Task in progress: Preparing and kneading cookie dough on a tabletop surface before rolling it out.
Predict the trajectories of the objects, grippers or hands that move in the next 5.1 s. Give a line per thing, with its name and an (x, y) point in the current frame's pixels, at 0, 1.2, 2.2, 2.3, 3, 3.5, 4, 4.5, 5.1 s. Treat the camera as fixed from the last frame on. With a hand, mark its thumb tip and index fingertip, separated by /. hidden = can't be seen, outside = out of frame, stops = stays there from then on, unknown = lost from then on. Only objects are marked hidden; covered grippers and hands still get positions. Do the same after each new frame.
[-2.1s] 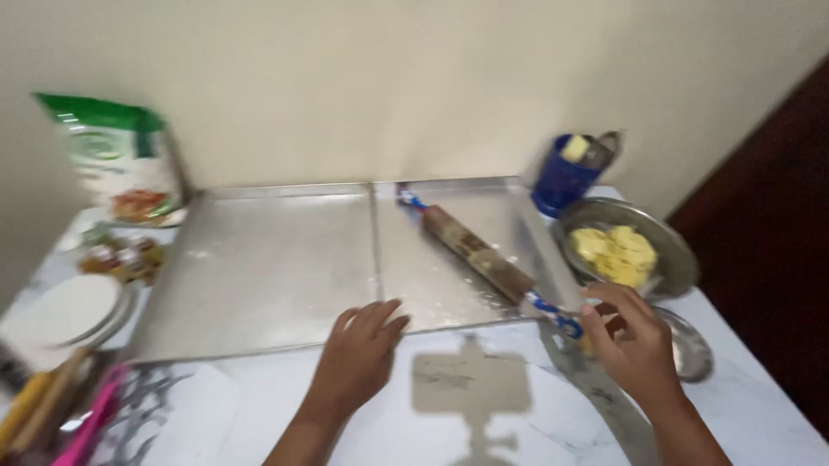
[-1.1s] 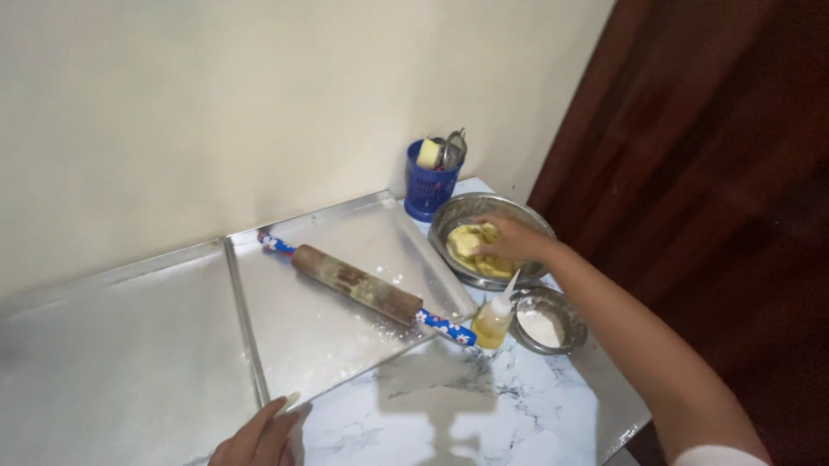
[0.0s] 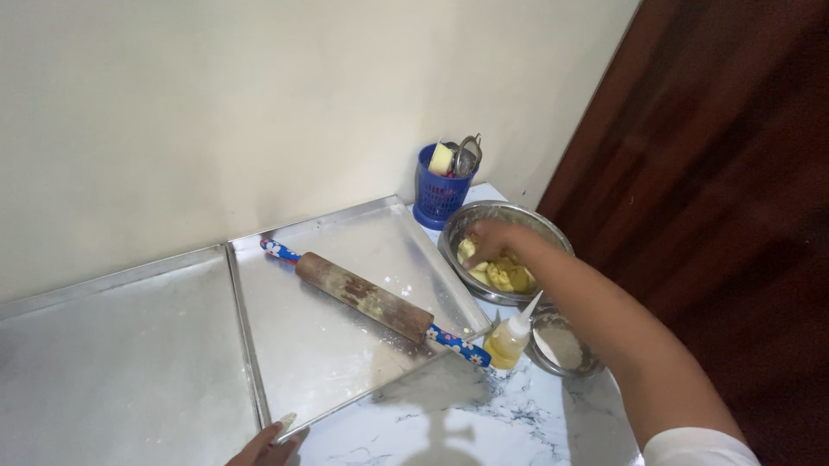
lump of yellow cookie dough: (469, 250) (474, 241) (483, 225) (481, 231) (483, 237) (483, 232) (490, 210) (491, 217) (509, 190)
left hand: (288, 435)/(279, 425) (287, 436)/(281, 419) (281, 435)/(282, 410) (278, 438)/(274, 409) (281, 442)/(290, 426) (288, 457)/(294, 424) (283, 452)/(296, 419) (283, 449)/(291, 416) (265, 454)/(278, 415)
right hand: (472, 269)/(468, 241) (470, 265)/(464, 242) (470, 241)/(476, 214) (471, 248)/(474, 219) (481, 250)/(487, 230) (480, 241)/(485, 223) (489, 215)/(503, 196) (495, 211)/(502, 207) (522, 182)/(512, 189)

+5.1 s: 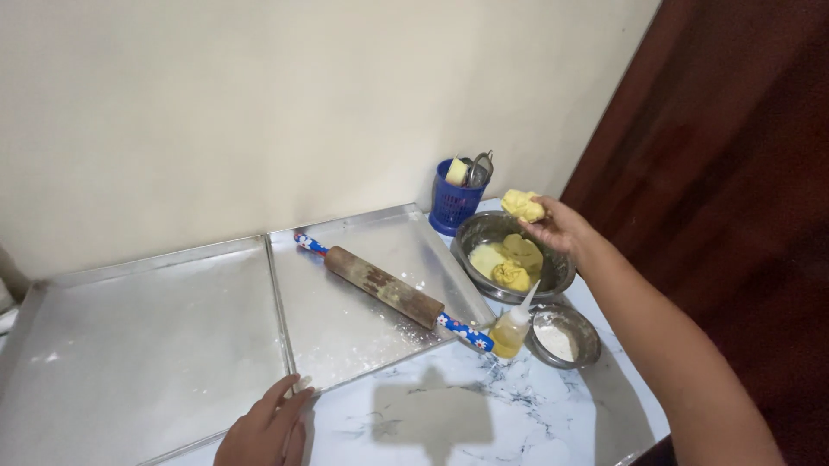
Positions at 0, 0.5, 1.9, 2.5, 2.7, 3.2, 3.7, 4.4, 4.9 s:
lump of yellow cookie dough: (522, 206) (515, 234) outside outside stops
left hand: (297, 424)/(309, 392) (296, 431)/(307, 394) (225, 400)/(207, 374) (257, 408)/(244, 379) (261, 416)/(250, 384) (265, 414)/(252, 383) (267, 412)/(256, 381) (275, 413)/(263, 387) (275, 415)/(267, 386)
right hand: (534, 199)/(525, 206) (525, 225)/(519, 231) outside/(304, 445) (388, 425)/(383, 399) (487, 387)/(478, 368) (560, 353)/(549, 332) stops

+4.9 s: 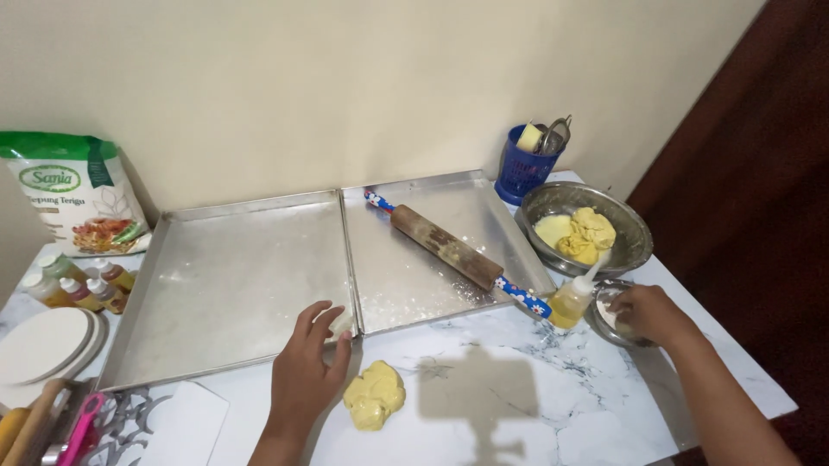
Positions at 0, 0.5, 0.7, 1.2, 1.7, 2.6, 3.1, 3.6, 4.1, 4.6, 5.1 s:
lump of yellow cookie dough: (373, 395) (373, 395) (373, 395) (373, 395) (373, 395) (373, 395) (373, 395) (371, 402) (371, 392) (370, 367) (372, 364)
left hand: (349, 334)/(342, 310) (347, 332)/(341, 310) (346, 332)/(340, 310) (329, 322)/(322, 301) (323, 319)/(316, 296) (322, 317)/(315, 298) (317, 318)/(309, 297) stops
right hand: (620, 320)/(612, 309) (618, 310)/(614, 301) (622, 306)/(619, 296) (497, 336)/(495, 329) (367, 364)/(359, 359) (384, 354)/(377, 346) (381, 380)/(372, 377) (398, 431)/(339, 382) (389, 410)/(351, 375) (372, 389)/(358, 332) (378, 381)/(373, 335)

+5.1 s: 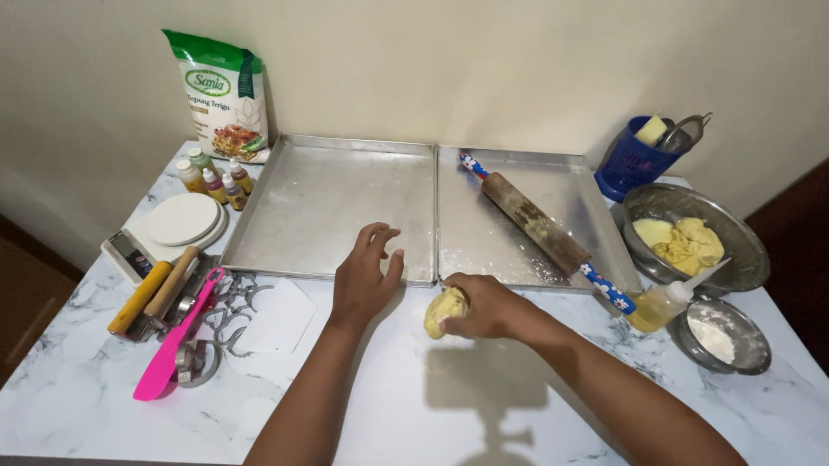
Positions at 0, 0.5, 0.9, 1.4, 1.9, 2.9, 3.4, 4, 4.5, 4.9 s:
lump of yellow cookie dough: (444, 312) (460, 327) (458, 338) (461, 336) (424, 309) (432, 319) (421, 325) (461, 346) (447, 325) (444, 324)
right hand: (445, 329)/(446, 289) (472, 338)/(472, 292) (470, 363)/(469, 324) (476, 357)/(468, 330) (446, 320)/(435, 307) (437, 387)/(436, 330) (419, 329)/(411, 305) (471, 349)/(450, 330) (455, 328)/(450, 310) (457, 317)/(451, 308)

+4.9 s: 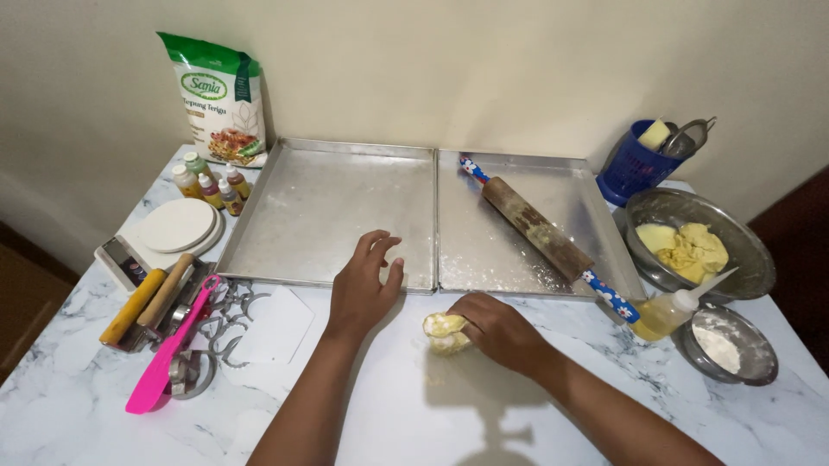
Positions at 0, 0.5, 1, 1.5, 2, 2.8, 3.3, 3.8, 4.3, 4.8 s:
lump of yellow cookie dough: (446, 331) (443, 339) (444, 315) (453, 327) (462, 338) (449, 340) (442, 338) (437, 339) (442, 338) (476, 331)
right hand: (459, 324)/(453, 315) (448, 354)/(435, 333) (458, 316)/(449, 294) (467, 333)/(455, 314) (468, 373)/(453, 314) (463, 361)/(440, 327) (453, 349)/(440, 322) (446, 357)/(441, 328) (450, 350)/(432, 333) (501, 346)/(476, 311)

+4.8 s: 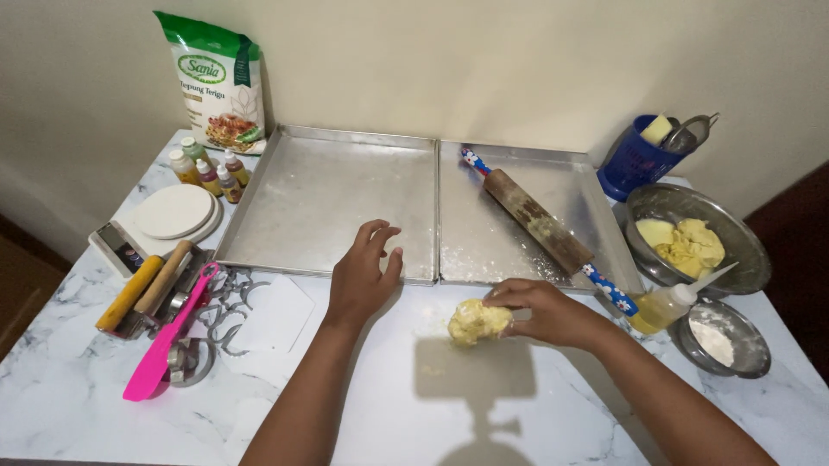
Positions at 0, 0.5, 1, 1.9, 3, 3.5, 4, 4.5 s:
lump of yellow cookie dough: (477, 322) (432, 325) (437, 328) stops
white plastic dough scraper: (273, 316) (273, 316) (273, 316) (273, 316) (257, 279) (394, 285) (437, 284) (441, 286)
left hand: (400, 250)/(397, 231) (393, 248)/(390, 228) (391, 246)/(388, 226) (385, 262)/(378, 247) (275, 305)/(276, 285) (362, 293)/(391, 276) (414, 287)/(429, 280) (410, 291)/(431, 282)
right hand: (501, 338)/(477, 303) (459, 339)/(443, 316) (459, 348)/(429, 311) (455, 326)/(427, 309) (454, 315)/(435, 309) (478, 326)/(463, 299) (497, 336)/(488, 316) (494, 337)/(485, 318)

